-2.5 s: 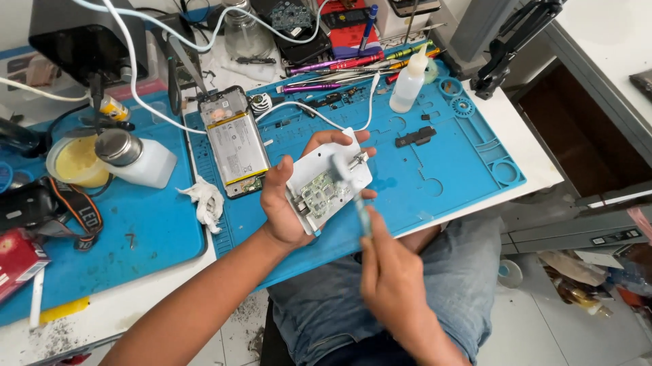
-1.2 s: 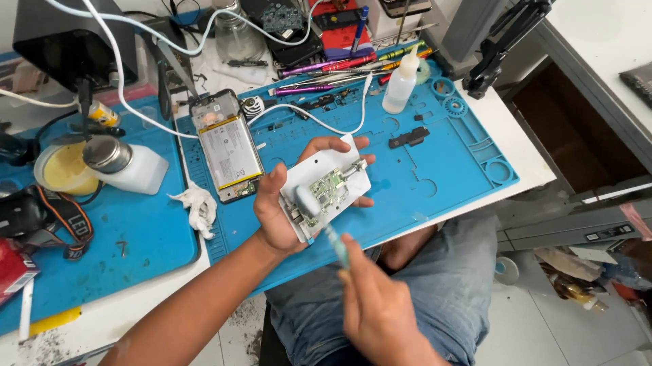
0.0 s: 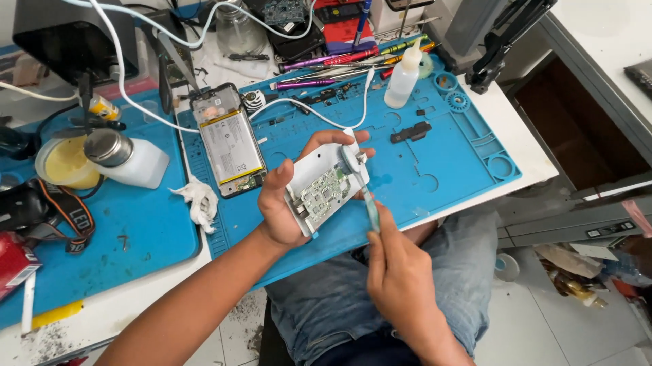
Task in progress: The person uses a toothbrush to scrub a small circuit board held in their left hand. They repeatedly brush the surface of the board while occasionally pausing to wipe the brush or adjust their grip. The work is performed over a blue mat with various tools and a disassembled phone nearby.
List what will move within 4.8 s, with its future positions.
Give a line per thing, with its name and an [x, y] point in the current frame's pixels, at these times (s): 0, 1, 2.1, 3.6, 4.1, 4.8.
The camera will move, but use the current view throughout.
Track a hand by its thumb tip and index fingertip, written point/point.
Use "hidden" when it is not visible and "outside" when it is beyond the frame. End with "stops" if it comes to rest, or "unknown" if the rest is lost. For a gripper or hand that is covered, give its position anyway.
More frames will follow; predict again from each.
light blue toothbrush: [367, 194] [339, 219] [340, 212] [330, 219] [332, 211] [331, 217]
metal holder with green circuit board: [325, 188] [322, 181] [319, 178] [320, 180] [330, 182] [316, 177]
left hand: [290, 165]/[349, 145] [276, 156]/[340, 141] [268, 154]/[335, 136] [273, 145]/[337, 136] [289, 140]/[347, 142] [279, 136]/[339, 137]
right hand: [367, 246]/[373, 211] [352, 261]/[358, 226] [352, 263]/[358, 228] [345, 261]/[349, 226] stops

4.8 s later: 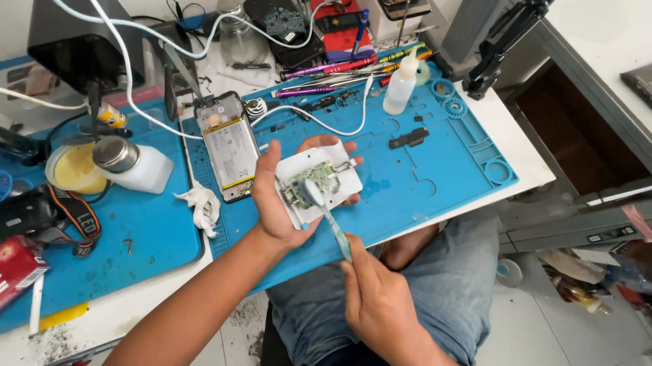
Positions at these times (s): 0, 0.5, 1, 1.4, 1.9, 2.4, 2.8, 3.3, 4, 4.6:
light blue toothbrush: [332, 223] [338, 209] [340, 229] [342, 216] [336, 219] [348, 219] [357, 204] [350, 199] [344, 210] [339, 218]
metal holder with green circuit board: [318, 183] [328, 186] [321, 188] [328, 189] [319, 184] [325, 183] [331, 186] [328, 184] [334, 189] [327, 183]
left hand: [282, 144]/[340, 145] [286, 145]/[344, 145] [285, 148]/[340, 146] [289, 152]/[344, 150] [277, 150]/[338, 146] [281, 147]/[341, 144] [291, 154]/[350, 148] [286, 151]/[348, 144] [297, 163]/[357, 149] [281, 158]/[343, 143]
right hand: [347, 265]/[350, 231] [350, 254]/[351, 221] [352, 270]/[355, 235] [351, 263]/[355, 229] [350, 265]/[355, 230] [357, 265]/[364, 231] [365, 249]/[371, 214] [360, 244]/[369, 212] [358, 247]/[369, 210] [355, 259]/[362, 226]

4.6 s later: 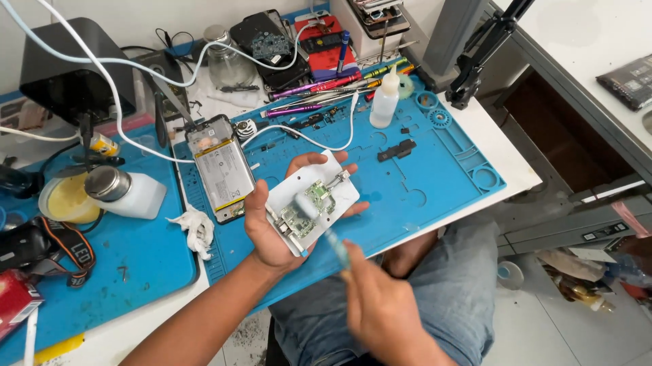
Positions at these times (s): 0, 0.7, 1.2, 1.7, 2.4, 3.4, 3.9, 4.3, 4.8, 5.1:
light blue toothbrush: [329, 235] [325, 242] [326, 243] [324, 250] [355, 219] [332, 247] [318, 257] [380, 226] [355, 221] [352, 216]
right hand: [347, 275]/[352, 242] [346, 276]/[350, 242] [349, 277]/[355, 243] [351, 283]/[355, 249] [361, 273]/[364, 239] [352, 290]/[356, 257] [347, 292]/[352, 256] [386, 272]/[391, 240] [369, 268]/[371, 235] [366, 260]/[368, 229]

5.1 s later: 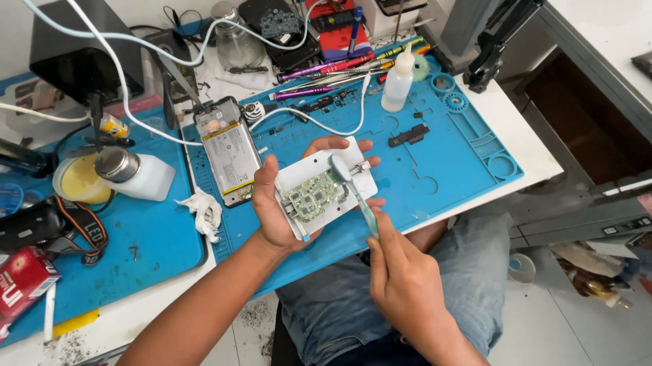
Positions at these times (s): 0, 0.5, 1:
light blue toothbrush: [361, 201] [344, 224] [321, 243]
left hand: [269, 156]/[341, 143] [268, 160]/[335, 146] [264, 170]/[334, 146]
right hand: [373, 246]/[377, 215] [360, 264]/[363, 231] [350, 276]/[355, 239]

